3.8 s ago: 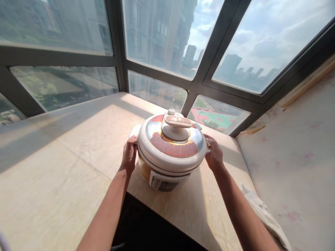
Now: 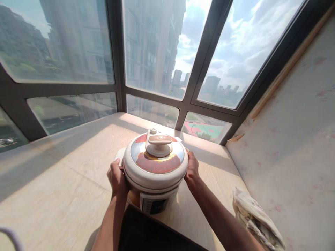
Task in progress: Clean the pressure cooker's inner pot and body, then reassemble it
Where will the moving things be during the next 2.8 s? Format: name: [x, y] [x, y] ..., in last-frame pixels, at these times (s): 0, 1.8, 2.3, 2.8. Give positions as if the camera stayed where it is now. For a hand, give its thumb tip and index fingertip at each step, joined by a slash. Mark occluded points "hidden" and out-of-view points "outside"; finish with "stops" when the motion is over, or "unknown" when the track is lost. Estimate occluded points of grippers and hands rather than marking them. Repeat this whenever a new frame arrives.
white and copper pressure cooker: [155, 170] [252, 188] [254, 189] [258, 191]
left hand: [117, 158]/[119, 168] [209, 158]/[208, 165] [210, 159]/[211, 166] [181, 177]/[181, 176]

